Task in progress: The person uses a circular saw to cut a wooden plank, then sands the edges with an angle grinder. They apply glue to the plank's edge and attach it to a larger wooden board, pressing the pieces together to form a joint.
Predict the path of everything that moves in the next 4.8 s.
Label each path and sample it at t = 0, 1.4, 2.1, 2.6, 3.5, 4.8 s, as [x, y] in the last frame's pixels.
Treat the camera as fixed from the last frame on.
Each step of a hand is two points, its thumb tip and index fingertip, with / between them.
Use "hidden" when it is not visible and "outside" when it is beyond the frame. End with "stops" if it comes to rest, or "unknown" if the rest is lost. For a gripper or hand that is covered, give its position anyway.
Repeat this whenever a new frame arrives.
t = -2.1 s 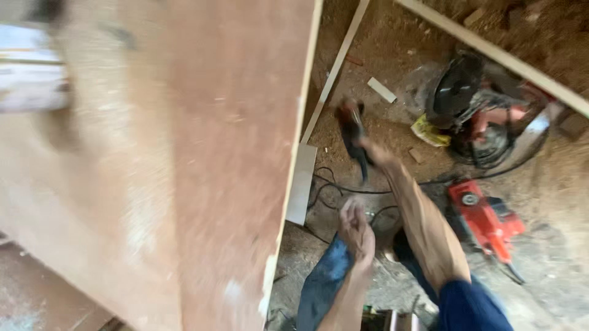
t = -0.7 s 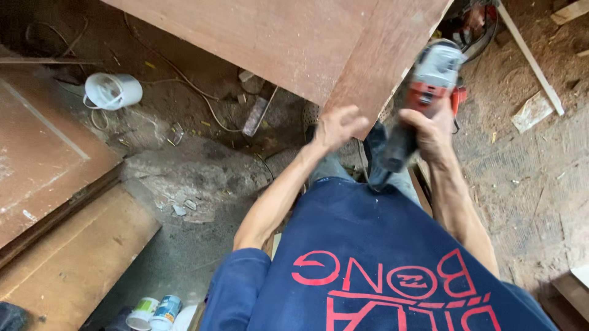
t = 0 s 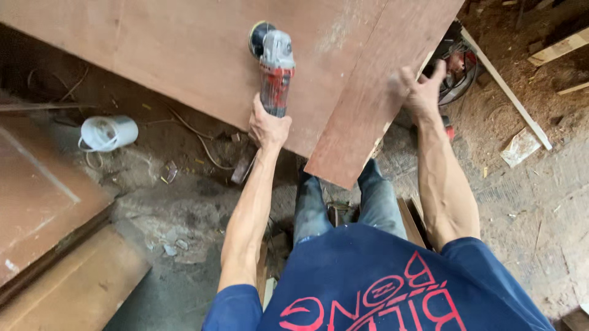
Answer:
red and grey angle grinder: [275, 75] [281, 85] [430, 169] [458, 183] [446, 186] [526, 209]
narrow reddish plywood plank: [387, 78] [377, 116] [430, 60] [400, 62] [367, 33] [407, 63]
left hand: [284, 116]/[259, 93] [289, 118]/[267, 93] [389, 179]/[377, 159] [328, 154]/[316, 154] [322, 106]/[292, 107] [351, 103]/[341, 86]
right hand: [396, 73]/[442, 61] [413, 71]/[443, 59] [424, 172]/[422, 159] [452, 182]/[447, 177] [433, 186]/[432, 178] [528, 217]/[519, 194]

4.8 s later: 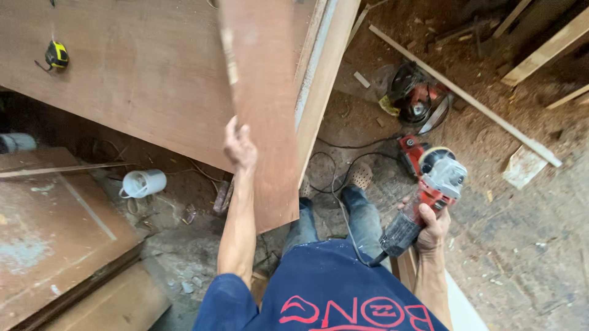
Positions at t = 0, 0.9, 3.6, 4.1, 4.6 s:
red and grey angle grinder: [426, 200] [375, 227] [369, 206] [346, 233] [351, 213]
narrow reddish plywood plank: [263, 92] [325, 140] hidden hidden hidden
left hand: [246, 128]/[239, 117] [358, 252]/[361, 208] unknown
right hand: [422, 206]/[423, 188] [388, 233]/[381, 214] [388, 205]/[356, 200] [364, 230]/[335, 221] [367, 207]/[340, 198]

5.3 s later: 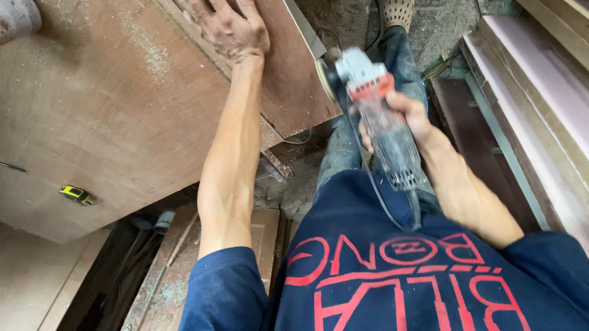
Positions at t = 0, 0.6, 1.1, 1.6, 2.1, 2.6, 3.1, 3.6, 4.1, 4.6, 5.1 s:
red and grey angle grinder: [377, 115] [354, 98] outside outside outside outside outside outside [368, 3] [421, 4] outside
narrow reddish plywood plank: [281, 60] [275, 47] outside outside outside outside outside outside outside [228, 19] [228, 19]
left hand: outside outside outside outside outside outside outside outside outside [351, 62]/[367, 65] outside
right hand: [393, 92]/[354, 109] [363, 71]/[333, 91] outside outside outside outside outside outside outside/[333, 1] outside outside

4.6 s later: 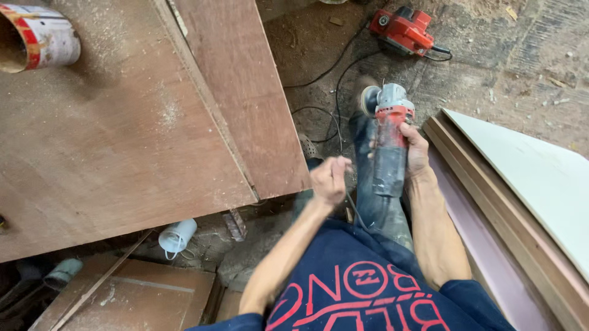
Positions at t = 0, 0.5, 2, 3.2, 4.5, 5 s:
red and grey angle grinder: [390, 136] [354, 60] [333, 67] stops
narrow reddish plywood plank: [244, 83] [244, 83] [244, 83] [284, 28] [271, 29] [279, 35]
left hand: [341, 157]/[349, 161] [359, 99]/[365, 102] [319, 152]/[329, 156] [264, 109]/[263, 115] [311, 154]/[315, 159] [313, 151]/[313, 163]
right hand: [403, 124]/[381, 123] [363, 84]/[365, 53] [311, 76]/[315, 81] [288, 82]/[305, 36] [266, 36]/[280, 14] [275, 25]/[285, 17]

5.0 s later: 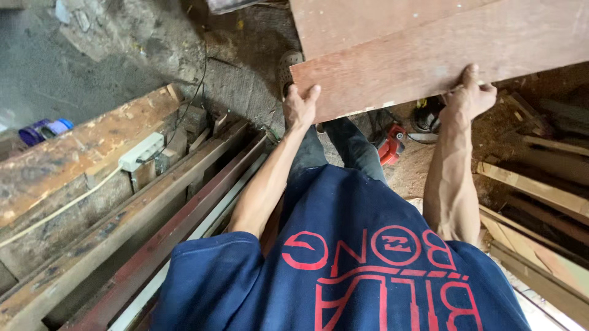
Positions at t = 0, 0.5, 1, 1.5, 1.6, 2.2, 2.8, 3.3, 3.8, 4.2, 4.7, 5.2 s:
narrow reddish plywood plank: [442, 55] [464, 38] [526, 42] [491, 71] [488, 72] [489, 63] [463, 71] [368, 90] [429, 79] [501, 53] [537, 41] outside
left hand: [318, 86]/[293, 82] [355, 102]/[334, 60] [343, 96]/[345, 41] [330, 72]/[357, 50] [328, 69]/[357, 50] [324, 66]/[359, 54] [337, 59]/[370, 49] [335, 61]/[370, 25] [336, 60]/[376, 26] [348, 51]/[384, 34] [355, 42]/[358, 30] outside
right hand: [476, 65]/[473, 75] [461, 60]/[464, 75] [374, 88]/[381, 94] [380, 110]/[394, 119] [380, 110]/[395, 120] [378, 87]/[398, 111] [387, 86]/[405, 111] [374, 84]/[395, 109] [381, 87]/[400, 112] [382, 71]/[408, 108] [388, 71]/[400, 99] [354, 28]/[366, 34]

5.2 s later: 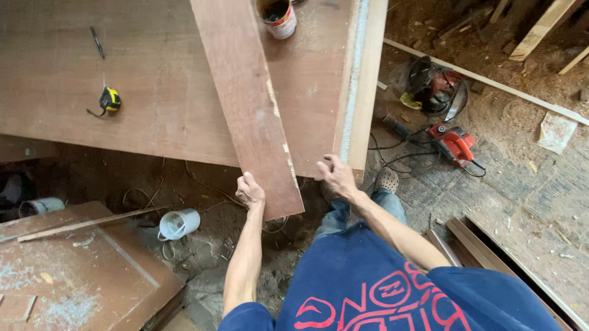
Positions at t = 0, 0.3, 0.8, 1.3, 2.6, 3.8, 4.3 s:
narrow reddish plywood plank: [244, 87] [235, 96] [232, 127] stops
left hand: [246, 171]/[250, 177] [256, 171]/[239, 167] [327, 104]/[328, 97] [323, 87]/[319, 76] [311, 167]/[313, 179] [295, 194]/[295, 196] [325, 165]/[304, 154]
right hand: [321, 165]/[327, 157] [365, 166]/[373, 158] [360, 100]/[363, 86] [345, 34]/[343, 7] [361, 124]/[368, 127] [369, 150]/[373, 146] [339, 92]/[339, 88]

